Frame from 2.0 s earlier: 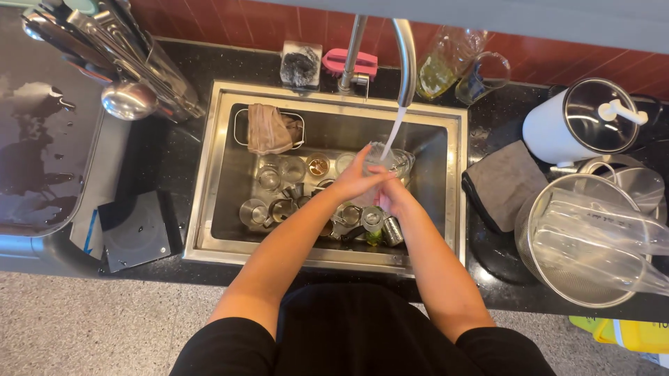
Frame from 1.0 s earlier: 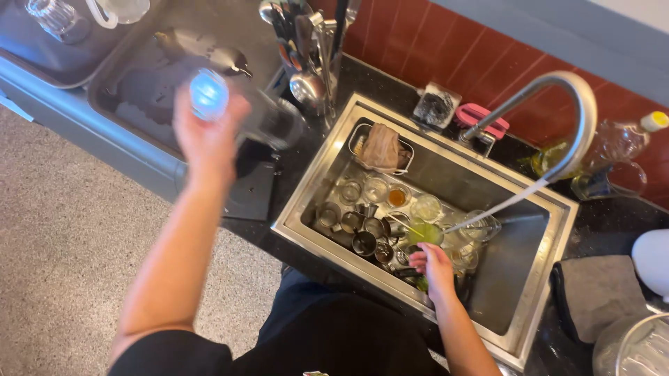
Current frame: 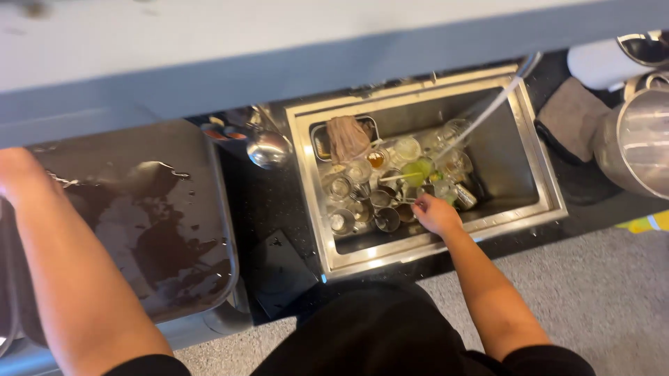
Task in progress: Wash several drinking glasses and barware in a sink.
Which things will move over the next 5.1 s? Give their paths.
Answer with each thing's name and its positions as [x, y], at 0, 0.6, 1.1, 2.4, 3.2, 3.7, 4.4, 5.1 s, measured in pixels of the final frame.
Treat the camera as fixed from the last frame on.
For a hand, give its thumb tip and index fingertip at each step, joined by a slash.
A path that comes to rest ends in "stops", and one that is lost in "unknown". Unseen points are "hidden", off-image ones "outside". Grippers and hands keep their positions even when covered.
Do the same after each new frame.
small clear tapered glass: [455, 165] [455, 165] [448, 172] [438, 146] [379, 218] [379, 214] [375, 217] [411, 166]
dark soapy scouring pad: [358, 81] [358, 81] [358, 81] [358, 81] [358, 81] [352, 77] [365, 62] [431, 147]
right hand: [412, 206]/[416, 202] [460, 173]/[470, 156] [440, 195]/[442, 182] [464, 113]/[459, 125] [376, 96]/[379, 88] [363, 80]/[363, 72] [368, 69]/[371, 51] [436, 162]/[428, 148]

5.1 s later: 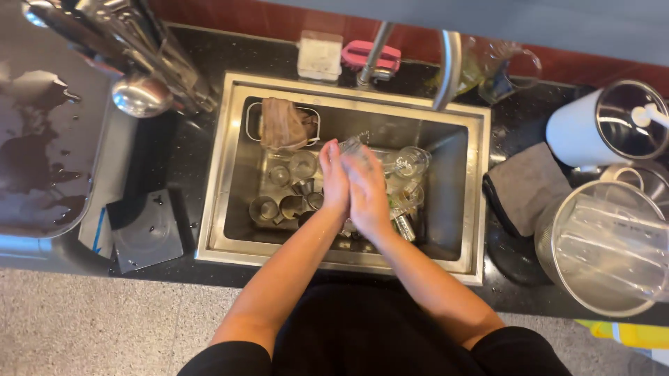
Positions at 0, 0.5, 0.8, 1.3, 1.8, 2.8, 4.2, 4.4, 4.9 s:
small clear tapered glass: [351, 167] [359, 162] [356, 168] [352, 171] [360, 177] [359, 169] [352, 167] [362, 170] [370, 169]
dark soapy scouring pad: [358, 149] [372, 166] [373, 166] [373, 165] [383, 182] [378, 179] [368, 170] [374, 163] [385, 161]
left hand: [333, 149]/[336, 142] [344, 147]/[345, 147] [350, 148]/[353, 150] [339, 150]/[347, 149] [379, 164]/[360, 164] [375, 162]/[358, 162] [355, 144]/[355, 146] [352, 150]/[360, 156] [376, 160]/[376, 159]
right hand: [356, 167]/[354, 149] [367, 182]/[372, 157] [381, 164]/[379, 144] [376, 170]/[375, 149] [390, 180]/[386, 163] [386, 163]/[385, 158] [368, 171]/[377, 152] [377, 160]/[381, 148] [395, 158]/[382, 154]

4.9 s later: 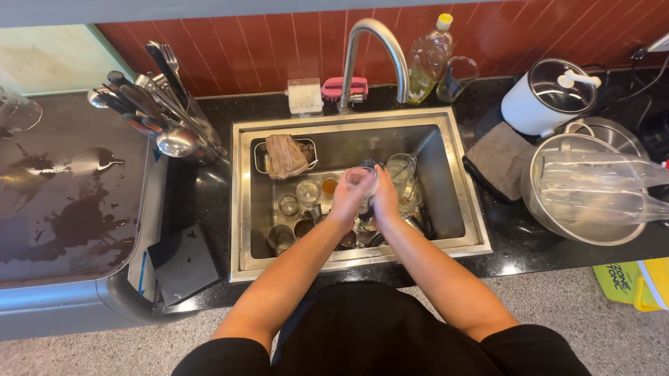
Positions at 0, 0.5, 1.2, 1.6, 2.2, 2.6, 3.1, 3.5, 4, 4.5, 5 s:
small clear tapered glass: [360, 182] [359, 183] [349, 204] [352, 204] [330, 192] [337, 206] [358, 196] [361, 173] [385, 162] [395, 142] [379, 155]
dark soapy scouring pad: [369, 168] [372, 170] [354, 207] [359, 207] [347, 140] [300, 95] stops
left hand: [362, 172]/[363, 173] [375, 196]/[360, 177] [347, 216]/[348, 188] [347, 216]/[355, 187] [346, 206]/[328, 184] [344, 196]/[334, 191] [346, 171]/[359, 180] [352, 149]/[357, 159] [387, 138]/[376, 147] [384, 129]/[389, 142] [373, 134]/[381, 138]
right hand: [379, 169]/[368, 170] [376, 172]/[376, 163] [360, 218]/[348, 203] [360, 213]/[356, 209] [352, 141]/[350, 133] [333, 106]/[332, 99] [353, 113]/[367, 88] [371, 135]/[374, 131] [394, 146]/[385, 154] [390, 133]/[397, 131] [388, 146]/[385, 132]

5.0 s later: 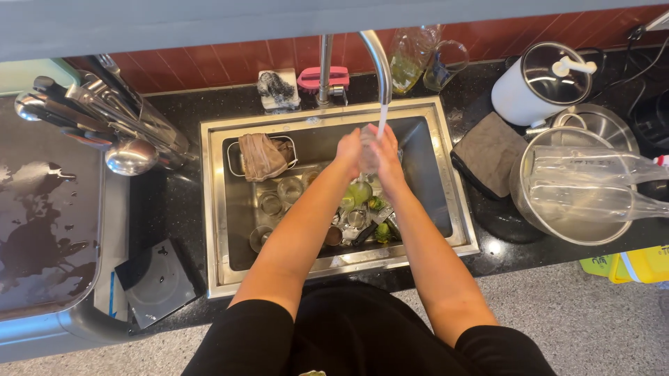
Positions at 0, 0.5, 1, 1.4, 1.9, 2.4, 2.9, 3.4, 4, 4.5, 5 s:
small clear tapered glass: [368, 150] [375, 144] [377, 148] [387, 147] [384, 142] [379, 141] [382, 144] [375, 153] [368, 153] [382, 153] [380, 158]
left hand: [361, 127]/[369, 131] [361, 124]/[376, 133] [388, 152]/[368, 154] [398, 148]/[385, 131] [372, 131]/[367, 136] [378, 128]/[373, 125] [375, 122]/[376, 124] [363, 126]/[384, 142] [359, 133]/[362, 135] [365, 140]/[378, 163] [362, 148]/[376, 166]
right hand: [377, 142]/[373, 127] [388, 124]/[374, 124] [402, 133]/[383, 141] [395, 143]/[371, 150] [391, 138]/[397, 123] [397, 132]/[382, 129] [395, 133]/[384, 126] [375, 147]/[378, 129] [381, 149]/[379, 134] [367, 166]/[381, 141] [368, 166]/[385, 140]

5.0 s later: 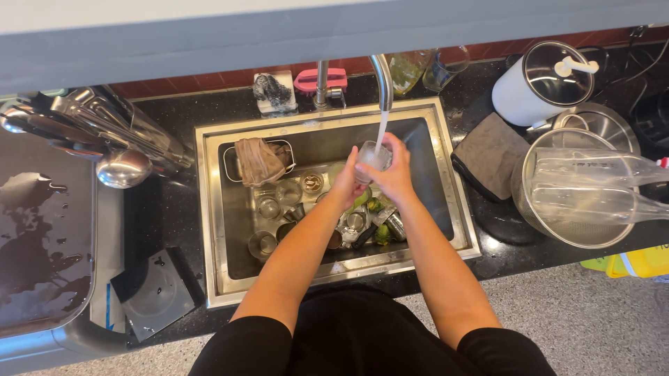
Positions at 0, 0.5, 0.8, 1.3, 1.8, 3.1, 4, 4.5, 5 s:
small clear tapered glass: [373, 160] [362, 172] [359, 171] [360, 171] [361, 163] [380, 180] [57, 227] outside outside
left hand: [355, 150]/[368, 168] [347, 154]/[354, 170] [341, 162]/[351, 174] [341, 157]/[351, 170] [359, 145]/[356, 156] [381, 198]/[371, 167] [91, 228]/[49, 215] outside outside
right hand: [361, 168]/[377, 142] [361, 185]/[357, 176] [351, 180]/[351, 173] [350, 182]/[349, 174] [366, 162]/[361, 157] [388, 174]/[379, 180] [368, 210]/[367, 216] [383, 215]/[383, 219] [370, 219]/[372, 224]

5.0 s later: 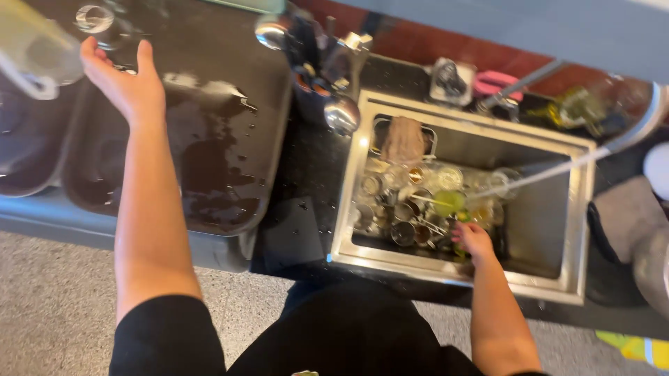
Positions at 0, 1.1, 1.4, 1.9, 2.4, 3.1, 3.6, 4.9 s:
short clear glass: [448, 179] [449, 170] [457, 179] [486, 173] [499, 179] [418, 197] [412, 208] [427, 182]
dark soapy scouring pad: [450, 79] [450, 79] [450, 79] [450, 79] [450, 79] [450, 79] [442, 69] [473, 175]
left hand: [149, 58]/[94, 38] [419, 260]/[412, 257] [440, 241]/[428, 233] [505, 198]/[472, 163] [488, 204]/[494, 159] [429, 202]/[408, 182] [424, 213]/[399, 194] [414, 161]/[422, 166]
right hand: [459, 222]/[457, 226] [434, 181]/[435, 179] [447, 177]/[443, 172] [485, 182]/[480, 176] [521, 132]/[514, 130] [454, 74]/[463, 65] [440, 79]/[450, 68] [466, 201]/[461, 179]

